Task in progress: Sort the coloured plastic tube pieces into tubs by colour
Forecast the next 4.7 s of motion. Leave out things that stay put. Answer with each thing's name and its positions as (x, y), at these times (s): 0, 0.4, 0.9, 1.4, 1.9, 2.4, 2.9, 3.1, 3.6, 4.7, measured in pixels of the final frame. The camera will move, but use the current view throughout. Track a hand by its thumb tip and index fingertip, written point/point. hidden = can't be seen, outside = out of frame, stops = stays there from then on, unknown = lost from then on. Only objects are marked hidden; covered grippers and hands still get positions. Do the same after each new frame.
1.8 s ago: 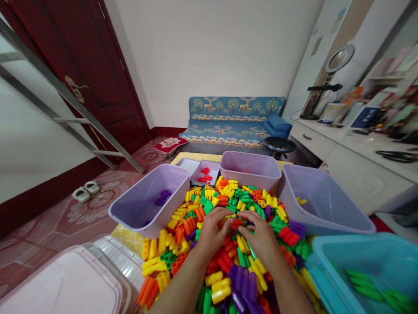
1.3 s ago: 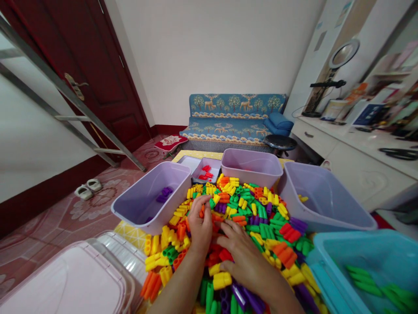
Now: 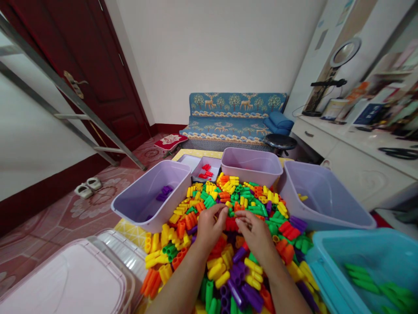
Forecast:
red tube piece: (231, 224) (231, 207) (205, 173) (208, 175) stops
yellow tube piece: hidden hidden hidden hidden hidden (225, 180) (225, 204) (220, 204) (228, 209) hidden
left hand: (226, 209)/(230, 209) (230, 211)/(232, 207) (208, 176)/(206, 173) (229, 205)/(229, 190) (235, 202)/(236, 200) (242, 200)/(238, 186) (237, 209)/(231, 197) (231, 207)/(228, 197) (226, 201)/(232, 195) (238, 227)/(236, 201)
right hand: (236, 219)/(233, 214) (240, 210)/(238, 204) (240, 212)/(237, 210) (239, 213)/(236, 210) (240, 212)/(238, 210) (242, 212)/(239, 211) (240, 214)/(240, 207) (233, 219)/(235, 201) (235, 217)/(235, 205) (252, 209)/(257, 196)

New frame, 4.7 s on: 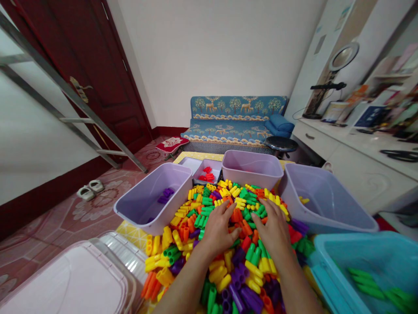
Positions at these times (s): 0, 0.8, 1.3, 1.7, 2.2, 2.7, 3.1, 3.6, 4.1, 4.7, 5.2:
green triple tube piece: hidden (237, 212) (232, 209) (236, 215) (273, 205) (367, 282) (367, 282) (367, 282) (367, 282) hidden hidden
green tube piece: hidden hidden hidden hidden hidden hidden (234, 215) (237, 215) (248, 211) (361, 224) (352, 272)
left hand: (240, 230)/(237, 204) (233, 218)/(233, 203) (229, 209)/(230, 202) (230, 210)/(236, 206) (227, 210)/(228, 201) (228, 211)/(229, 202) (229, 211)/(234, 206) (234, 214)/(237, 209) (224, 210)/(229, 207) (218, 211)/(214, 200) (220, 216)/(225, 206)
right hand: (253, 212)/(258, 199) (238, 220)/(235, 202) (234, 217)/(234, 207) (236, 216)/(236, 216) (270, 206)/(271, 205) (391, 251)/(358, 222) (244, 215)/(246, 203) (241, 215)/(243, 212) (252, 210)/(255, 206) (343, 219)/(347, 227) (299, 207)/(293, 203)

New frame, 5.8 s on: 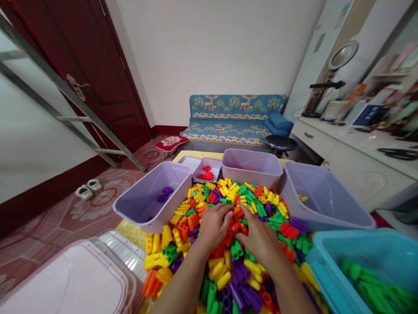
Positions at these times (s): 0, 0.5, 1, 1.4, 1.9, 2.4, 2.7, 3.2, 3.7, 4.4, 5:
yellow tube piece: hidden hidden hidden (238, 213) (237, 212) (273, 196) (308, 197) hidden hidden hidden hidden
right hand: (239, 232)/(241, 205) (241, 236)/(233, 209) (236, 233)/(231, 215) (243, 212)/(245, 211) (241, 217)/(240, 212) (275, 202)/(277, 202) (307, 204)/(301, 197) (257, 217)/(263, 209) (237, 216)/(236, 207) (247, 228)/(244, 213) (239, 212)/(239, 204)

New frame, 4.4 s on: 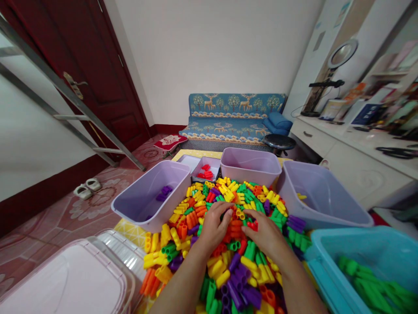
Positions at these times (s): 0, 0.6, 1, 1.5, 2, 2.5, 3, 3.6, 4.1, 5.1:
green tube piece: hidden (233, 210) (226, 209) (247, 203) (283, 225) (340, 259) stops
left hand: (232, 210)/(237, 205) (235, 216)/(234, 199) (226, 207)/(228, 198) (230, 210)/(235, 205) (230, 209)/(235, 206) (222, 207)/(223, 200) (232, 221)/(233, 197) (233, 217)/(236, 206) (236, 220)/(235, 204) (234, 213)/(236, 204)
right hand: (246, 226)/(243, 212) (238, 211)/(238, 203) (233, 217)/(232, 206) (247, 209)/(248, 210) unknown

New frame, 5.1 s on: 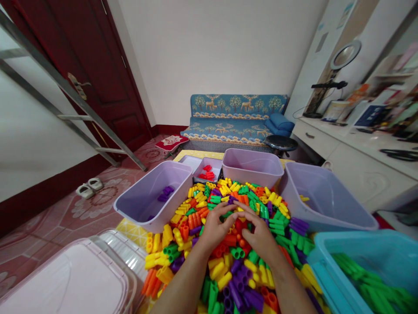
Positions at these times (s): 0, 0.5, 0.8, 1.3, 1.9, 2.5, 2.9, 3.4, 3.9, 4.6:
purple tube piece: (231, 201) (182, 187) (172, 195) (153, 210) stops
yellow double tube piece: hidden hidden hidden (233, 213) (265, 207) (308, 198) hidden hidden hidden hidden
left hand: (236, 214)/(238, 206) (204, 202)/(183, 189) (191, 201)/(164, 194) (225, 209)/(227, 214) (237, 219)/(239, 201) (237, 221)/(242, 208) (228, 212)/(235, 207) (235, 219)/(232, 199) (233, 217)/(235, 201) (228, 209)/(228, 197)
right hand: (245, 230)/(231, 214) (242, 226)/(236, 213) (242, 226)/(236, 214) (238, 223)/(236, 213) (235, 228)/(228, 218) (297, 206)/(307, 198) (261, 207)/(264, 196) (238, 222)/(234, 202) (241, 220)/(234, 208) (237, 218)/(236, 205)

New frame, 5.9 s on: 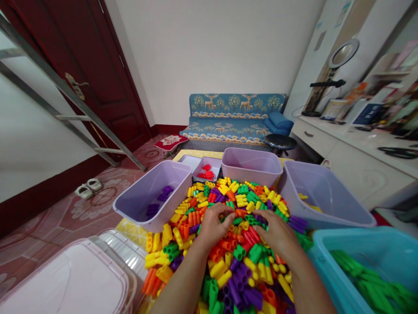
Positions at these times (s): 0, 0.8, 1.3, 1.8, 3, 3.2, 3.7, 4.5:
green triple tube piece: (257, 219) (260, 202) (402, 233) (368, 262) stops
yellow triple tube piece: hidden hidden hidden hidden hidden (235, 212) (233, 215) (303, 195)
left hand: (234, 215)/(236, 214) (231, 213)/(233, 204) (225, 212)/(231, 201) (226, 205)/(227, 199) (230, 216)/(232, 202) (232, 220)/(236, 203) (233, 216)/(235, 213) (229, 207)/(231, 212)
right hand: (255, 223)/(252, 212) (267, 204)/(266, 199) (377, 230)/(375, 216) (269, 210)/(263, 208) (251, 214)/(256, 195) (243, 222)/(239, 202) (242, 217)/(243, 203) (299, 203)/(306, 203)

